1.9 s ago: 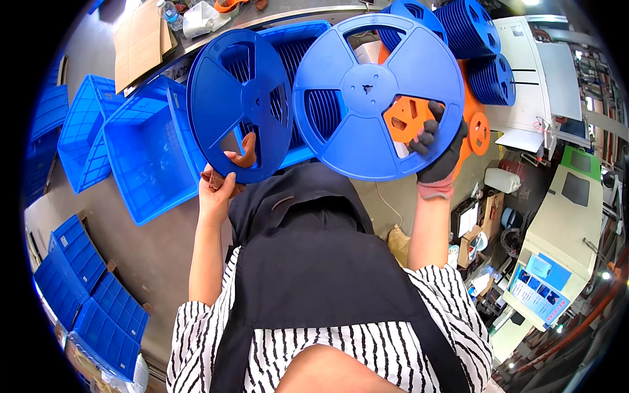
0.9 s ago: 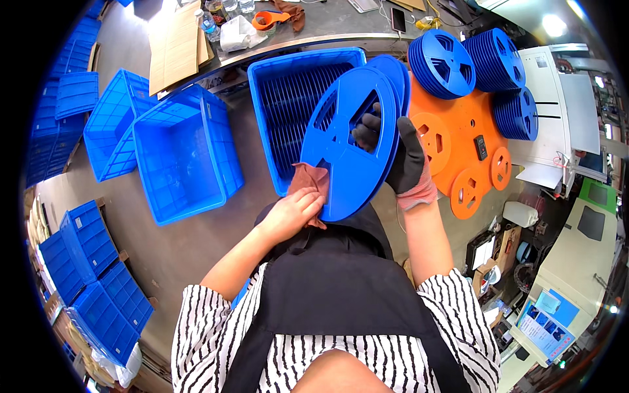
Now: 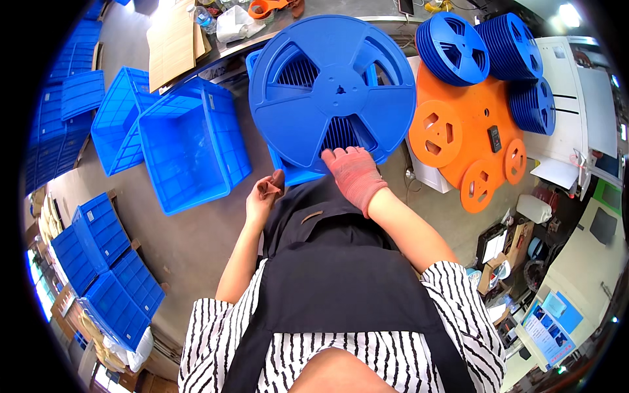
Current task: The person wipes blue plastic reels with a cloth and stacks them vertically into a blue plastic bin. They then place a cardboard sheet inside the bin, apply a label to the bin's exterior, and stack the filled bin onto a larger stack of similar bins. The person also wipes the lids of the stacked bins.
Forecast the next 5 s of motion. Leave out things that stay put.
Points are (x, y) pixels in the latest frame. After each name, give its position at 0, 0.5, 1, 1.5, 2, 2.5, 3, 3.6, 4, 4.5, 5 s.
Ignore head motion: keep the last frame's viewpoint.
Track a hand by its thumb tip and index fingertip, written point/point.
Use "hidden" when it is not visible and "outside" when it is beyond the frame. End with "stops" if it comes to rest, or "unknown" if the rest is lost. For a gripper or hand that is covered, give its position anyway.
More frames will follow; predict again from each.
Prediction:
bunch of blue plastic reels: (334, 93) (356, 115) (359, 90) (304, 84) (270, 85) (253, 89) (259, 90) (256, 95) (257, 93) (257, 100) (260, 95)
small brown cloth: (271, 185) (308, 198) (289, 147) hidden hidden hidden hidden hidden hidden hidden hidden
left hand: (275, 192)/(271, 179) (319, 210)/(309, 195) (286, 154)/(282, 137) (295, 102)/(286, 105) (297, 103)/(294, 105) (290, 96)/(288, 97) (279, 111)/(285, 106) (275, 114)/(283, 106) (296, 118)/(300, 111) (287, 120)/(287, 107) (299, 104)/(293, 101)
right hand: (341, 172)/(333, 158) (371, 123)/(376, 110) (414, 95)/(403, 97) (340, 54)/(330, 61) (285, 63)/(283, 67) (263, 84)/(265, 82) (270, 74)/(271, 75) (264, 102)/(260, 86) (266, 87)/(268, 82) (265, 109)/(261, 95) (269, 95)/(266, 94)

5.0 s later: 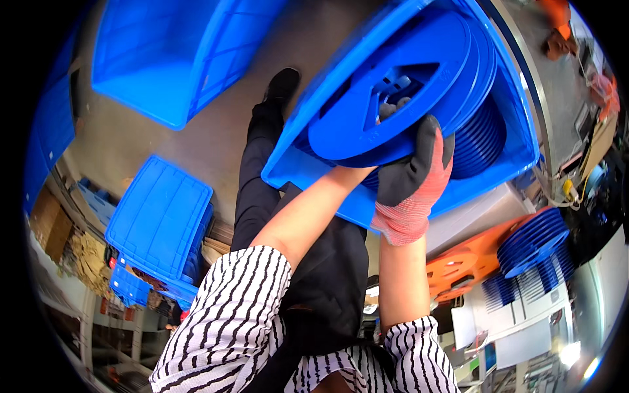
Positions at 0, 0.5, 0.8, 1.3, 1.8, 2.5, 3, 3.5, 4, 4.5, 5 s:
small brown cloth: hidden (379, 145) (334, 227) (267, 193) (269, 189) (272, 187) (272, 186) stops
left hand: (402, 120)/(395, 94) (382, 157)/(377, 122) (331, 232)/(339, 211) (256, 202)/(263, 187) (263, 200)/(266, 192) stops
right hand: (415, 127)/(412, 108) (414, 164)/(432, 142) (408, 200)/(441, 182) (353, 89)/(378, 63) (464, 182)/(478, 176) (467, 167)/(474, 156) (465, 159)/(471, 149) (463, 152)/(471, 147) (459, 144)/(469, 139) (458, 142)/(466, 136) (452, 135)/(458, 128)

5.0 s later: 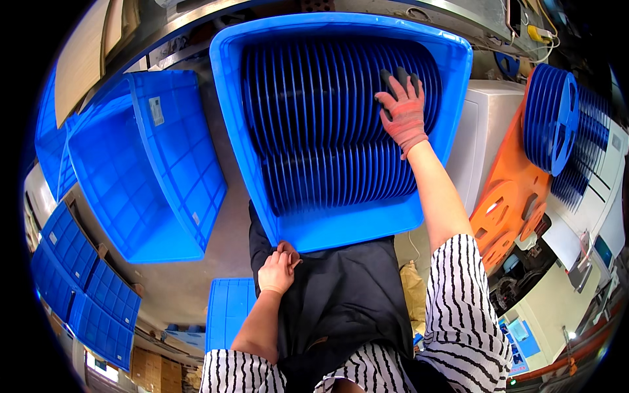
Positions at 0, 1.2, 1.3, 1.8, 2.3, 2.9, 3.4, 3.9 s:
right hand: (383, 107)/(379, 97) (353, 109)/(348, 104) (351, 111)/(348, 105) (337, 113)/(335, 106) (326, 117)/(330, 108) (311, 126)/(315, 113) (308, 126)/(302, 118) (291, 122)/(290, 118)

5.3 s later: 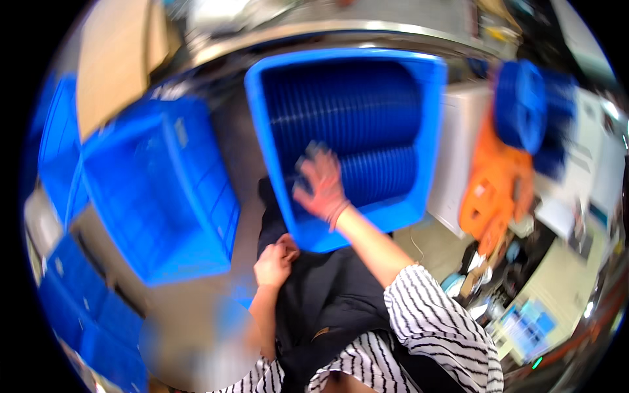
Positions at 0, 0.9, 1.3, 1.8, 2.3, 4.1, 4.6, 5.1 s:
brown cardboard sheet: (113, 61) (113, 61) (113, 61) (101, 56) (73, 213) (361, 220) (356, 216) (349, 211)
brown cardboard sheet: hidden hidden hidden hidden hidden (366, 65) (328, 69) hidden
left hand: (287, 256)/(282, 253) (269, 257)/(268, 246) (156, 113)/(167, 119) (109, 126)/(115, 117) (143, 328)/(148, 315) (352, 71)/(351, 65) (349, 78)/(348, 69) (207, 20)/(188, 22)
right hand: (295, 192)/(300, 164) (466, 220)/(464, 208) (296, 256)/(296, 229) (192, 127)/(207, 107) (125, 212)/(127, 174) (362, 229)/(365, 233) (357, 209)/(353, 205) (294, 108)/(317, 77)

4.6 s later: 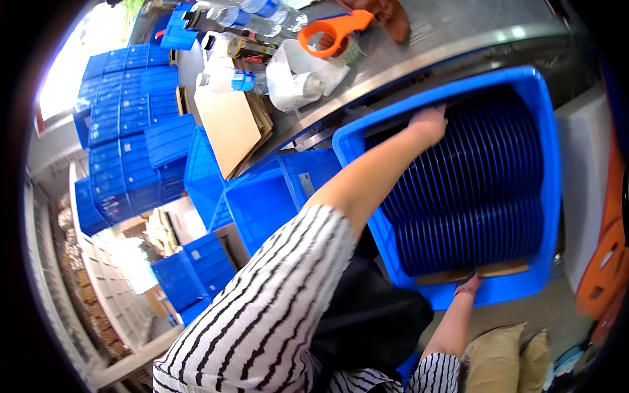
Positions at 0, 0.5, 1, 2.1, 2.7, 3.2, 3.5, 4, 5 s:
brown cardboard sheet: (477, 273) (453, 274) stops
roll of white labels: (295, 81) (295, 81) (296, 80) (297, 77) (292, 78) (293, 77) (292, 79) (290, 79) (290, 93)
left hand: (447, 121)/(445, 109) (285, 93)/(274, 96) (283, 99)/(270, 81) (278, 90)/(272, 85) (270, 95)/(266, 92) (279, 92)/(266, 80) (279, 91)/(267, 84) (269, 93)/(266, 90) (286, 197)/(276, 192)
right hand: (479, 266)/(477, 260) (365, 177)/(377, 143) (282, 73)/(298, 45) (285, 76)/(293, 62) (281, 71)/(290, 59) (281, 70)/(287, 60) (278, 73)/(282, 64) (282, 74)/(289, 63) (260, 44)/(266, 34)

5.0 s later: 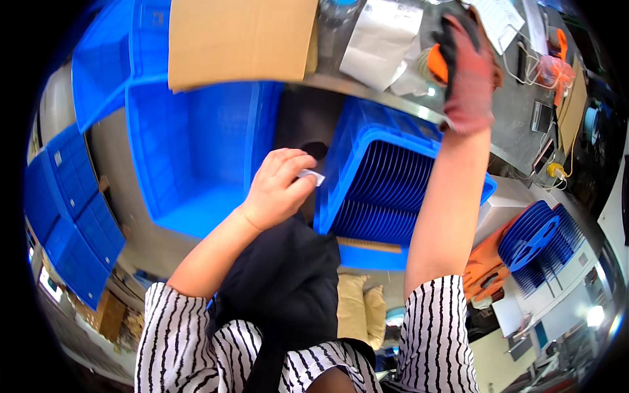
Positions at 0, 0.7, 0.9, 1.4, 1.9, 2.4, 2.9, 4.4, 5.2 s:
blue plastic bin of reels: (393, 189) (374, 186) (385, 192) (402, 221) (367, 244) (370, 254) (360, 240) (347, 221) (349, 221)
small white label: (312, 177) hidden hidden hidden (270, 241) (300, 241) (342, 209) (382, 195) (380, 195)
left hand: (308, 180)/(310, 178) (280, 234)/(282, 230) (282, 238)/(284, 237) (287, 271)/(291, 272) (264, 240)/(277, 236) (298, 238)/(306, 222) (345, 206)/(352, 195) (383, 193)/(390, 185) (381, 193)/(379, 176)
right hand: (451, 31)/(452, 18) (336, 184)/(356, 173) (337, 182)/(353, 172) (347, 210)/(360, 198) (318, 287)/(321, 281) (370, 226)/(371, 228) (310, 220)/(320, 223) (416, 228)/(424, 223) (415, 228)/(424, 223)

